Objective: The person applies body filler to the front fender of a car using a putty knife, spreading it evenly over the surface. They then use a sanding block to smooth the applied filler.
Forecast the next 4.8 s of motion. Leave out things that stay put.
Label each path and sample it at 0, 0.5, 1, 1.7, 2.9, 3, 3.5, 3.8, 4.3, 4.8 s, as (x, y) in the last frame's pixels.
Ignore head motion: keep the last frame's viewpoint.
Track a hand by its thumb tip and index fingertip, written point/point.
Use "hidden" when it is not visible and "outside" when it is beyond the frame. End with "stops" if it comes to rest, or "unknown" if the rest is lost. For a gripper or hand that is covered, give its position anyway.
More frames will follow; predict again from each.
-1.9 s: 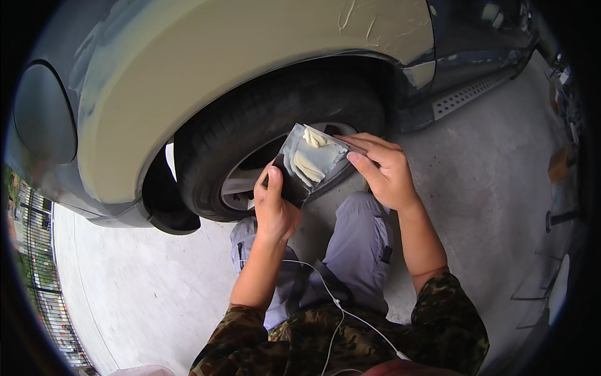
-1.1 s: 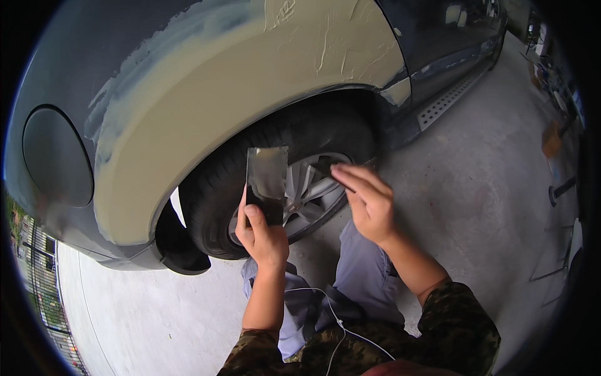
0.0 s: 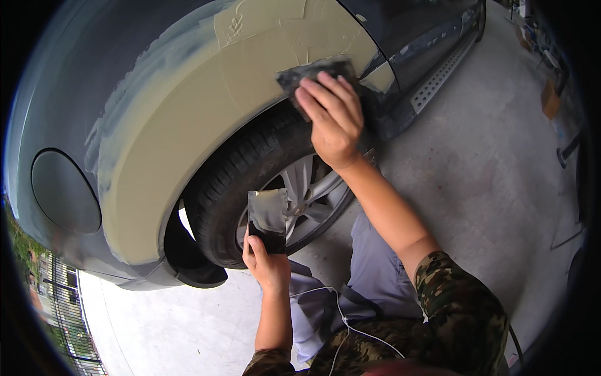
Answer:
small metal putty scraper: (268, 219) (278, 219) (283, 218) (321, 216) (334, 259) (334, 261) (329, 272) (314, 260) (313, 245) (316, 246)
wide metal putty scraper: (315, 85) (335, 97) (328, 121) (357, 205) (376, 220) (375, 219) (335, 225) (340, 235) (357, 214) (333, 232)
left hand: (247, 238)/(257, 213) (255, 237)/(268, 214) (260, 231)/(271, 207) (293, 213)/(312, 201) (313, 238)/(332, 236) (315, 240)/(334, 239) (315, 249)/(330, 251) (299, 240)/(313, 240) (291, 241)/(307, 231) (292, 240)/(311, 233)
right hand: (306, 106)/(298, 95) (337, 115)/(325, 103) (338, 144)/(332, 127) (367, 208)/(360, 201) (387, 212)/(379, 204) (384, 211)/(377, 203) (342, 216)/(336, 210) (351, 222)/(347, 217) (372, 224)/(366, 211) (337, 252)/(337, 251)

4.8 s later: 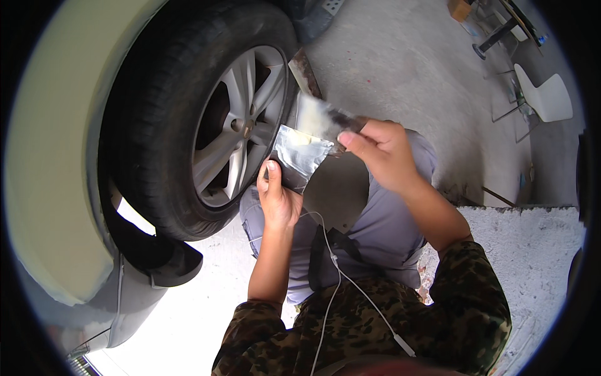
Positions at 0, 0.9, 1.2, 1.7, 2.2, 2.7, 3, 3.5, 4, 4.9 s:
small metal putty scraper: (299, 155) (283, 160) (317, 162) (271, 155) (278, 160) (271, 189) (288, 194) (278, 153) (300, 153) (327, 96)
wide metal putty scraper: (324, 119) (354, 101) (360, 97) (354, 115) (358, 117) (305, 137) (296, 139) (327, 163) (332, 106) (385, 113)
left hand: (266, 160)/(283, 144) (258, 168)/(269, 148) (289, 173)/(299, 152) (246, 168)/(255, 145) (256, 168)/(267, 152) (275, 166)/(284, 169) (273, 156)/(301, 145) (254, 157)/(265, 143) (272, 163)/(278, 149) (300, 118)/(302, 107)
right hand: (342, 139)/(336, 143) (368, 104)/(363, 112) (383, 111)/(374, 112) (376, 123)/(365, 120) (376, 118)/(369, 107) (325, 122)/(305, 118) (310, 121)/(294, 120) (343, 145)/(326, 137) (353, 123)/(339, 110) (403, 109)/(402, 117)

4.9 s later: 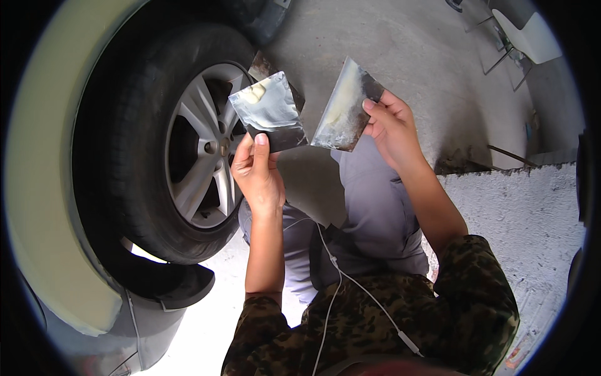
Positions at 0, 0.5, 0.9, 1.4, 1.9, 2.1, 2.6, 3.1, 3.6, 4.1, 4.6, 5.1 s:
small metal putty scraper: (269, 113) (355, 55) (427, 68) (439, 158) (438, 165) (438, 165) hidden hidden hidden hidden hidden hidden
wide metal putty scraper: (347, 106) (358, 94) (408, 97) (419, 160) (423, 166) (426, 166) hidden hidden hidden hidden hidden hidden
long rusty steel smoothing blade: (272, 75) (272, 75) (272, 75) (272, 75) (272, 75) (272, 75) (266, 88) (289, 101) (286, 124) (294, 136) (304, 140) (319, 96)
left hand: (257, 137)/(258, 125) (335, 83)/(321, 91) (388, 48)/(382, 40) (296, 111)/(297, 112) (304, 128)/(304, 127) (291, 117)/(293, 123) (299, 93)/(297, 86) (297, 103)/(297, 105) (278, 149)/(273, 150) (289, 160)/(284, 164) (296, 162)/(291, 168) (305, 121)/(298, 121)
right hand: (364, 97)/(365, 106) (373, 91)/(366, 83) (420, 101)/(418, 94) (423, 163)/(425, 171) (427, 173)/(423, 179) (422, 172)/(417, 178) (402, 110)/(408, 121) (393, 61)/(393, 62) unknown

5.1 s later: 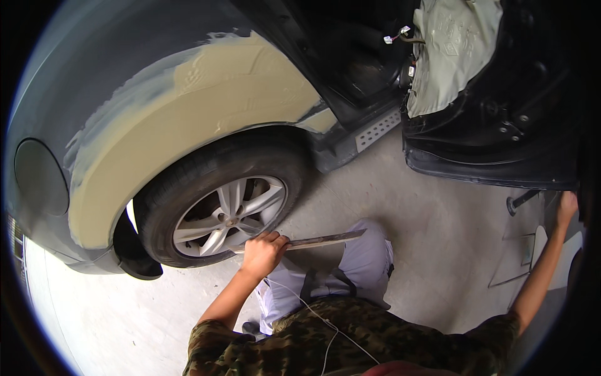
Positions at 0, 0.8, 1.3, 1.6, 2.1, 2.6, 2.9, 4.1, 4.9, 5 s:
long rusty steel smoothing blade: (299, 244) (300, 236) (305, 226) (307, 220) (304, 226) (305, 224) (291, 232) (294, 234) (245, 69) (247, 68)
dark gray car door: (418, 69) (480, 112) (480, 112) (480, 112) (480, 112) (488, 110) (495, 107) (488, 89) (473, 101) (473, 101)
left hand: (288, 247)/(284, 243) (282, 241)/(279, 238) (278, 232)/(276, 229) (277, 226)/(274, 223) (281, 231)/(275, 228) (283, 228)/(278, 227) (273, 237)/(268, 233) (265, 243)/(265, 239) (212, 68)/(248, 34) (197, 61)/(234, 25)

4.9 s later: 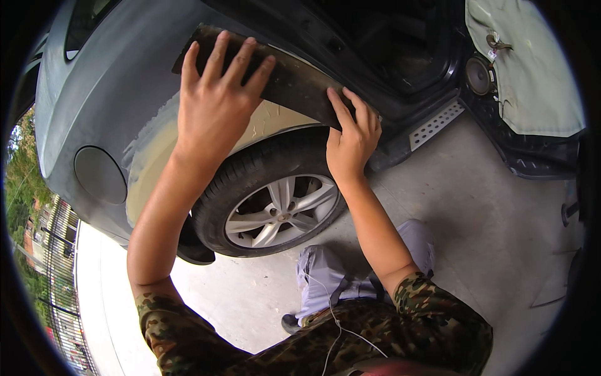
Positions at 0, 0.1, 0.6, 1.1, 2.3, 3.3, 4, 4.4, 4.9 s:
long rusty steel smoothing blade: (280, 81) (282, 79) (281, 63) (282, 73) (285, 122) (289, 153) (289, 85) (292, 76) (289, 86)
left hand: (245, 87)/(268, 55) (231, 83)/(254, 50) (214, 77)/(237, 45) (219, 96)/(245, 60) (229, 148)/(253, 115) (237, 189)/(252, 161) (227, 84)/(254, 58) (234, 70)/(261, 45) (236, 89)/(258, 63)
right hand: (340, 125)/(330, 93) (339, 119)/(329, 87) (350, 73)/(329, 52) (346, 81)/(324, 57) (343, 122)/(322, 100) (329, 152)/(311, 135) (334, 119)/(326, 89) (339, 109)/(329, 80) (342, 118)/(328, 86)

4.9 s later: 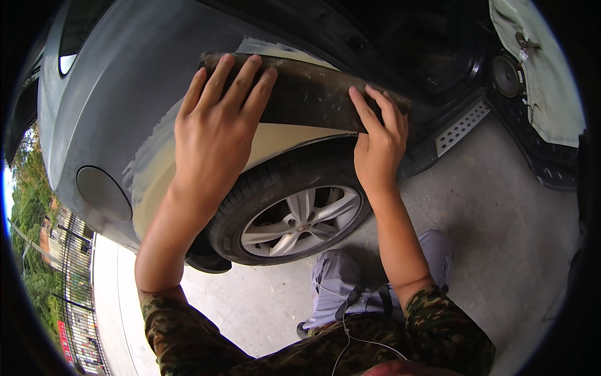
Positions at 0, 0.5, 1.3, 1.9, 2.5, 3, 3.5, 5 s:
long rusty steel smoothing blade: (305, 94) (294, 121) (296, 160) (303, 185) (302, 86) (296, 80) (290, 105) (298, 148)
left hand: (242, 102)/(266, 70) (240, 131)/(255, 103) (246, 188)/(254, 164) (245, 222)/(259, 193) (234, 92)/(263, 56) (233, 87)/(263, 54) (238, 118)/(254, 88) (233, 173)/(259, 137)
right hand: (367, 128)/(350, 92) (357, 146)/(337, 110) (344, 155)/(325, 142) (348, 178)/(323, 162) (360, 121)/(342, 84) (352, 123)/(334, 88) (359, 134)/(331, 97) (355, 159)/(333, 130)

